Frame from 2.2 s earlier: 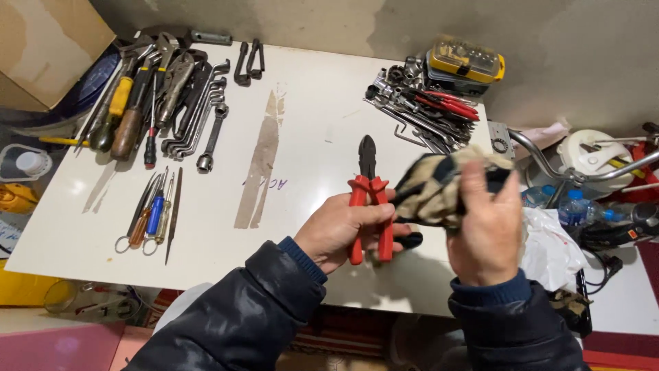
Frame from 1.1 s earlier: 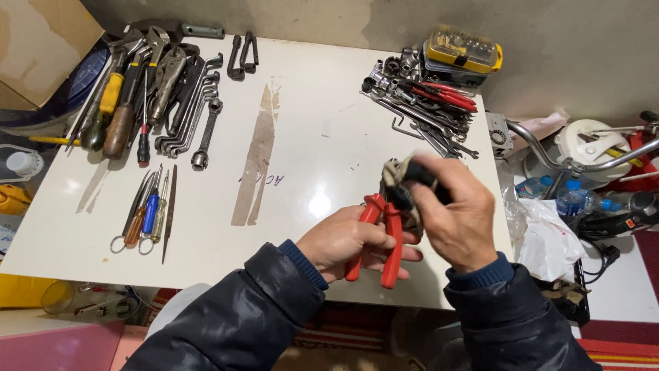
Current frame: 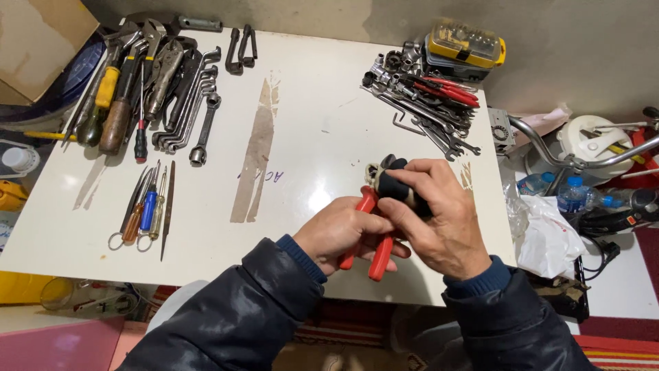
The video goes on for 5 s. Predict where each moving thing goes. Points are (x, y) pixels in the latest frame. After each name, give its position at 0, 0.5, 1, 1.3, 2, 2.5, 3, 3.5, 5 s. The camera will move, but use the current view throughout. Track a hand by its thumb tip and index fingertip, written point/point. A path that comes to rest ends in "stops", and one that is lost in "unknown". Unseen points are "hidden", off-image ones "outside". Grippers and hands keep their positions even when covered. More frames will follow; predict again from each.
red-handled cutting pliers: (378, 208) (384, 213) (381, 208) (387, 215) (385, 217) (384, 218) (383, 200) (365, 194) (371, 205)
black and beige striped rag: (399, 188) (409, 186) (405, 191) (423, 185) (417, 183) (413, 183) (424, 171) (397, 175) (398, 178)
left hand: (396, 224)/(402, 221) (405, 228)/(406, 229) (403, 224)/(407, 222) (410, 229)/(411, 231) (407, 232)/(408, 234) (402, 228)/(405, 236) (401, 211)/(408, 215) (384, 202)/(386, 210) (375, 216)/(371, 217)
right hand: (386, 196)/(389, 173) (404, 187)/(400, 177) (393, 199)/(396, 171) (413, 180)/(423, 155) (425, 175)/(420, 160) (416, 176)/(412, 164) (432, 165)/(430, 155) (393, 179)/(383, 165) (400, 168)/(397, 159)

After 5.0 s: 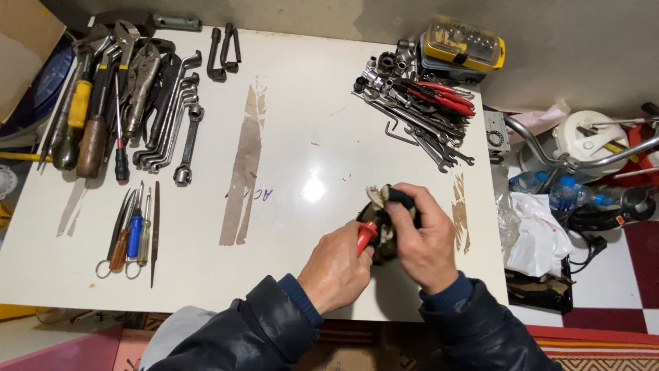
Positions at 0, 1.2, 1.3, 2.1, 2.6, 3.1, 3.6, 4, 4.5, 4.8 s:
red-handled cutting pliers: (364, 236) (370, 248) (371, 247) (378, 257) (376, 251) (380, 252) (370, 239) (376, 243) (368, 237) (368, 240)
black and beige striped rag: (391, 214) (384, 231) (383, 231) (386, 229) (383, 230) (386, 234) (417, 209) (389, 223) (390, 216) (384, 227)
left hand: (368, 249)/(364, 248) (353, 257)/(359, 247) (359, 263)/(363, 259) (397, 270)/(395, 279) (384, 263)/(371, 261) (374, 269)/(373, 270) (388, 253)/(382, 255) (378, 255)/(368, 254) stops
right hand: (394, 205)/(391, 194) (377, 208)/(401, 232) (378, 209)/(409, 233) (384, 215)/(398, 231) (379, 212)/(411, 234) (380, 214)/(412, 233) (453, 165)/(435, 177) (405, 192)/(395, 194) (413, 190)/(401, 182) (390, 205)/(383, 203)

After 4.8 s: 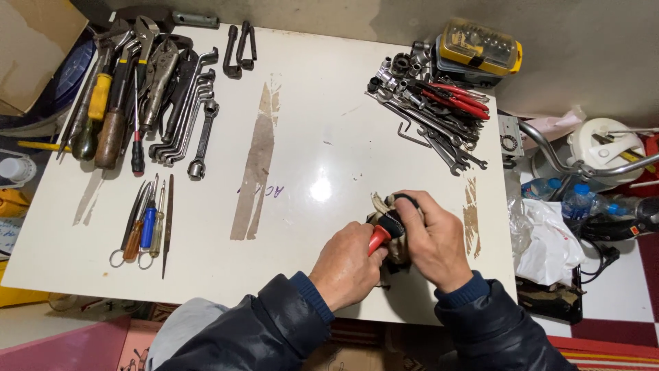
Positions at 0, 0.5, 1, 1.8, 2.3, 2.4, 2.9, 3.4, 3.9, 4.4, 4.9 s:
red-handled cutting pliers: (377, 238) (376, 236) (374, 241) (366, 240) (372, 249) (378, 244) (371, 246) (378, 246) (386, 251) (379, 237) (386, 242)
black and beige striped rag: (394, 226) (405, 215) (397, 225) (382, 217) (394, 228) (400, 227) (393, 233) (393, 228) (407, 230) (411, 226) (405, 230)
left hand: (384, 250)/(373, 249) (382, 249)/(371, 244) (391, 257)/(385, 262) (375, 248)/(364, 262) (387, 254)/(374, 266) (386, 254)/(374, 260) (383, 256)/(373, 262) (366, 257)/(366, 257) (403, 265)/(390, 257) (382, 264)/(375, 233) (382, 260)/(382, 254)
right hand: (401, 204)/(393, 202) (432, 187)/(423, 189) (390, 217)/(387, 207) (404, 211)/(386, 204) (384, 237)/(387, 229) (390, 221)/(405, 232) (392, 225)/(384, 222) (391, 211)/(398, 226) (404, 203)/(402, 210) (422, 184)/(418, 196) (399, 205)/(401, 208)

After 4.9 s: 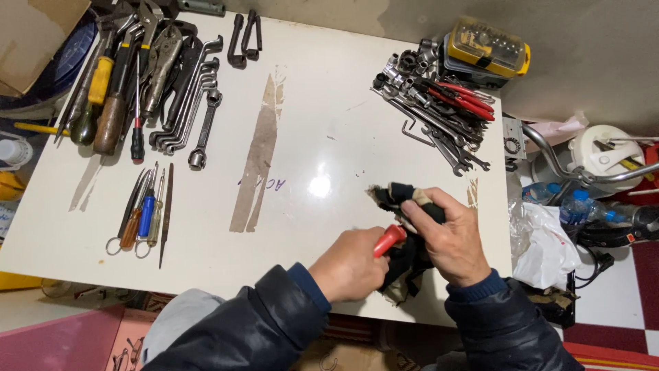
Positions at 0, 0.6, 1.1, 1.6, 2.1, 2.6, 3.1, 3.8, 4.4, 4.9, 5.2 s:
red-handled cutting pliers: (388, 240) (384, 240) (382, 237) (383, 233) (385, 246) (389, 243) (388, 243) (396, 239) (397, 239) (392, 237) (403, 243)
black and beige striped rag: (408, 229) (407, 227) (423, 207) (425, 215) (398, 221) (403, 214) (401, 213) (418, 204) (417, 205) (408, 205) (420, 194)
left hand: (383, 258)/(383, 252) (382, 260)/(381, 257) (385, 264)/(393, 259) (379, 255)/(381, 253) (371, 268)/(372, 254) (405, 253)/(415, 252) (405, 251)/(413, 254) (409, 258)/(417, 259) (408, 259)/(418, 260) (406, 253)/(410, 253) (412, 264)/(425, 255)
right hand: (403, 204)/(405, 206) (406, 207)/(405, 207) (446, 189)/(446, 205) (445, 182)/(443, 191) (394, 211)/(395, 210) (406, 223)/(398, 207) (402, 223)/(395, 214) (416, 208)/(416, 204) (422, 207)/(424, 203) (419, 217)/(416, 194) (427, 192)/(436, 192)

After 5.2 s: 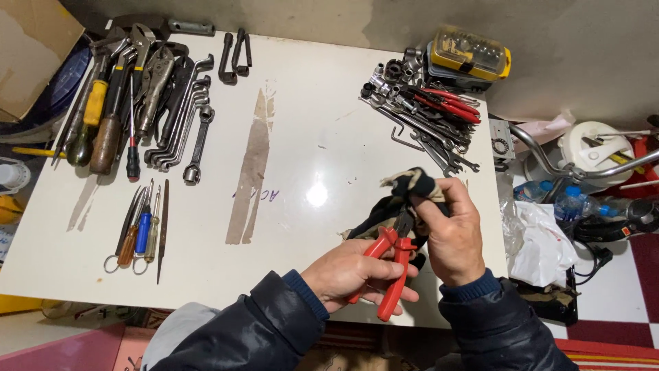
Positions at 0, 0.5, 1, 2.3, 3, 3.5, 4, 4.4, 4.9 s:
red-handled cutting pliers: (393, 246) (377, 245) (381, 237) (383, 232) (394, 234) (400, 241) (399, 245) stops
black and beige striped rag: (408, 198) (395, 226) (384, 223) (401, 211) (422, 190) (428, 192) (418, 193) (413, 197) (407, 205)
left hand: (402, 266)/(416, 258) (389, 257)/(383, 260) (377, 264)/(381, 253) (376, 270)/(397, 231) (383, 273)/(402, 237) (385, 281)/(410, 247) (383, 282)/(413, 248) (382, 285)/(407, 252) (385, 287)/(413, 261)
right hand: (414, 195)/(423, 195) (406, 233)/(397, 223) (395, 232)/(383, 211) (399, 217)/(399, 207) (419, 193)/(428, 189) (428, 192)/(436, 188) (422, 191)/(427, 181) (409, 200)/(413, 192) (408, 211)/(413, 198)

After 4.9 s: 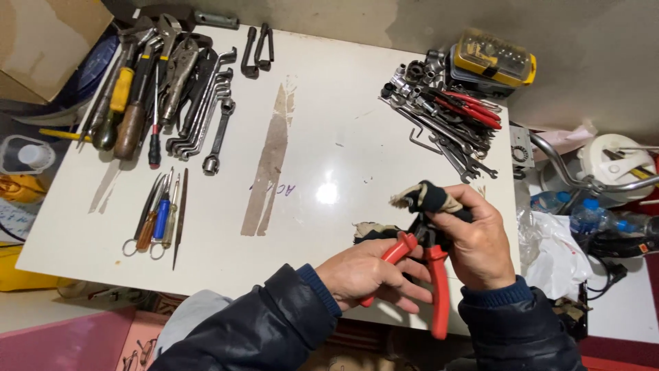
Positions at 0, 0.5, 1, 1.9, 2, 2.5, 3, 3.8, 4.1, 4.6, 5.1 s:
red-handled cutting pliers: (419, 250) (415, 241) (401, 240) (401, 237) (402, 236) (411, 249) (399, 238) (399, 246) (395, 239) stops
black and beige striped rag: (427, 206) (436, 198) (436, 201) (446, 215) (450, 212) (441, 205) (424, 217) (428, 222) (428, 230) (444, 223) (425, 222)
left hand: (403, 286)/(432, 262) (440, 292)/(399, 220) (403, 278)/(391, 251) (415, 261)/(409, 252) (410, 266)/(411, 249) (399, 289)/(394, 269) (394, 278)/(395, 260) (397, 285)/(403, 268) (384, 273)/(403, 253) (391, 270)/(404, 256) (397, 269)/(404, 255)
right hand: (428, 212)/(434, 200) (435, 202)/(444, 194) (436, 205)/(445, 195) (468, 185)/(467, 176) (470, 188)/(467, 173) (441, 208)/(448, 201) (421, 224)/(423, 196) (432, 206)/(435, 208) (427, 209)/(433, 219) (456, 198)/(464, 187) (413, 222)/(418, 205)

